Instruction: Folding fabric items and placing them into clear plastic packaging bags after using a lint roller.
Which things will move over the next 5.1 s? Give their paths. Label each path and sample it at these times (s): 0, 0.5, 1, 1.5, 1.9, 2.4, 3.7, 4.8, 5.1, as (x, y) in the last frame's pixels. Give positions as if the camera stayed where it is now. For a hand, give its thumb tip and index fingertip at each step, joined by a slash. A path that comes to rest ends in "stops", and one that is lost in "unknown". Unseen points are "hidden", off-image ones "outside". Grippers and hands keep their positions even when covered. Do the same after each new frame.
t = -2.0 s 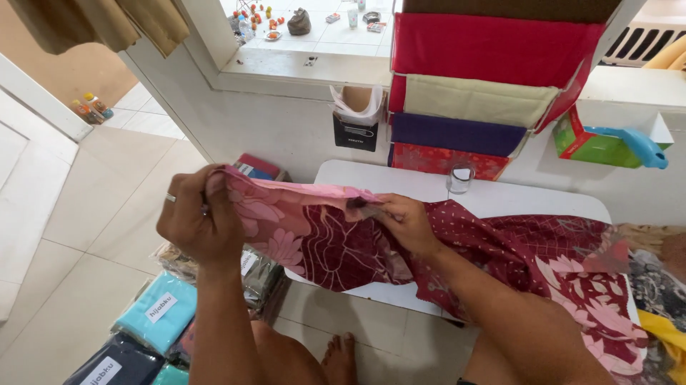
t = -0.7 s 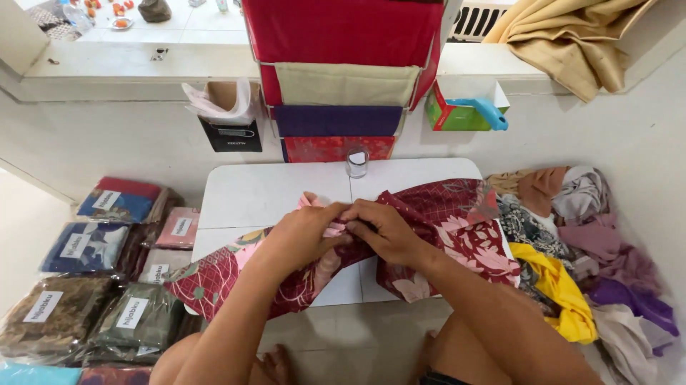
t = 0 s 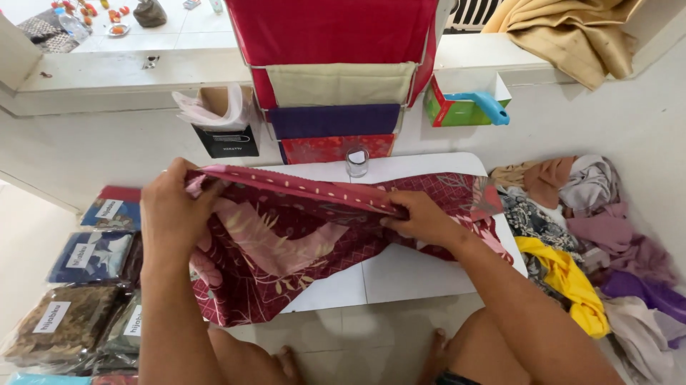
maroon and pink floral scarf: (316, 230) (299, 232) (303, 231) (319, 245) (344, 250) (336, 240) (337, 242) (339, 239) (346, 251)
left hand: (228, 185)/(198, 180) (193, 190)/(167, 190) (189, 199)/(165, 198) (261, 237)/(246, 182) (365, 228)/(366, 214) (324, 199)/(313, 192) (323, 221)/(320, 186) (345, 187)/(344, 186) (381, 209)/(380, 202)
right hand: (386, 221)/(381, 210) (399, 205)/(401, 203) (402, 207)/(410, 205) (383, 217)/(383, 212) (373, 223)/(372, 216) (387, 222)/(379, 206) (399, 226)/(399, 216) (394, 199)/(392, 192) (388, 207)/(388, 187)

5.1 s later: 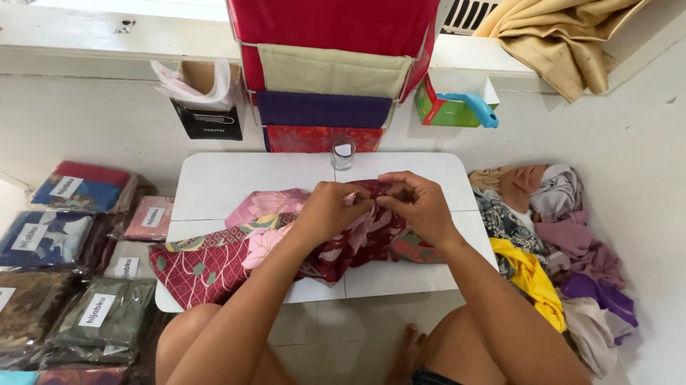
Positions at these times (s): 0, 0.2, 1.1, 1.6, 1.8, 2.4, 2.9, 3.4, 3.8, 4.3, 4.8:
maroon and pink floral scarf: (332, 244) (338, 243) (317, 239) (309, 236) (323, 244) (328, 242) (334, 248) (339, 250) (334, 237) (322, 255) (326, 295)
left hand: (370, 204)/(369, 197) (370, 207)/(373, 201) (290, 185)/(290, 177) outside (79, 173)/(95, 180) (156, 173)/(162, 182) (335, 209)/(338, 208) (344, 223)/(346, 221) (344, 237)/(343, 236) (336, 296)/(335, 292) (276, 375)/(269, 369)
right hand: (378, 201)/(379, 182) (377, 201)/(374, 189) (400, 195)/(398, 191) (594, 201)/(590, 210) (560, 159)/(550, 152) (484, 172)/(485, 170) (379, 211)/(377, 203) (354, 221)/(353, 206) (353, 222)/(347, 212) (362, 218)/(349, 231) (352, 237)/(351, 235)

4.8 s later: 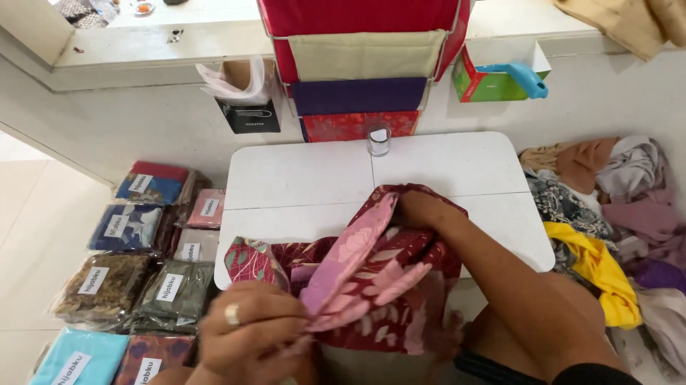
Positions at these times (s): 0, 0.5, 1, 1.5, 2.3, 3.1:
maroon and pink floral scarf: (359, 273) (301, 252) (304, 256) (296, 263) (284, 246) (291, 255)
left hand: (306, 334)/(299, 329) (59, 192)/(49, 195) (78, 177)/(78, 178) (80, 176)/(82, 177) (85, 177)/(84, 178) (86, 179)/(85, 181)
right hand: (387, 219)/(387, 218) (456, 223)/(468, 218) (465, 217)/(465, 208) (454, 260)/(464, 250) (449, 247)/(454, 244) (461, 253)/(477, 241)

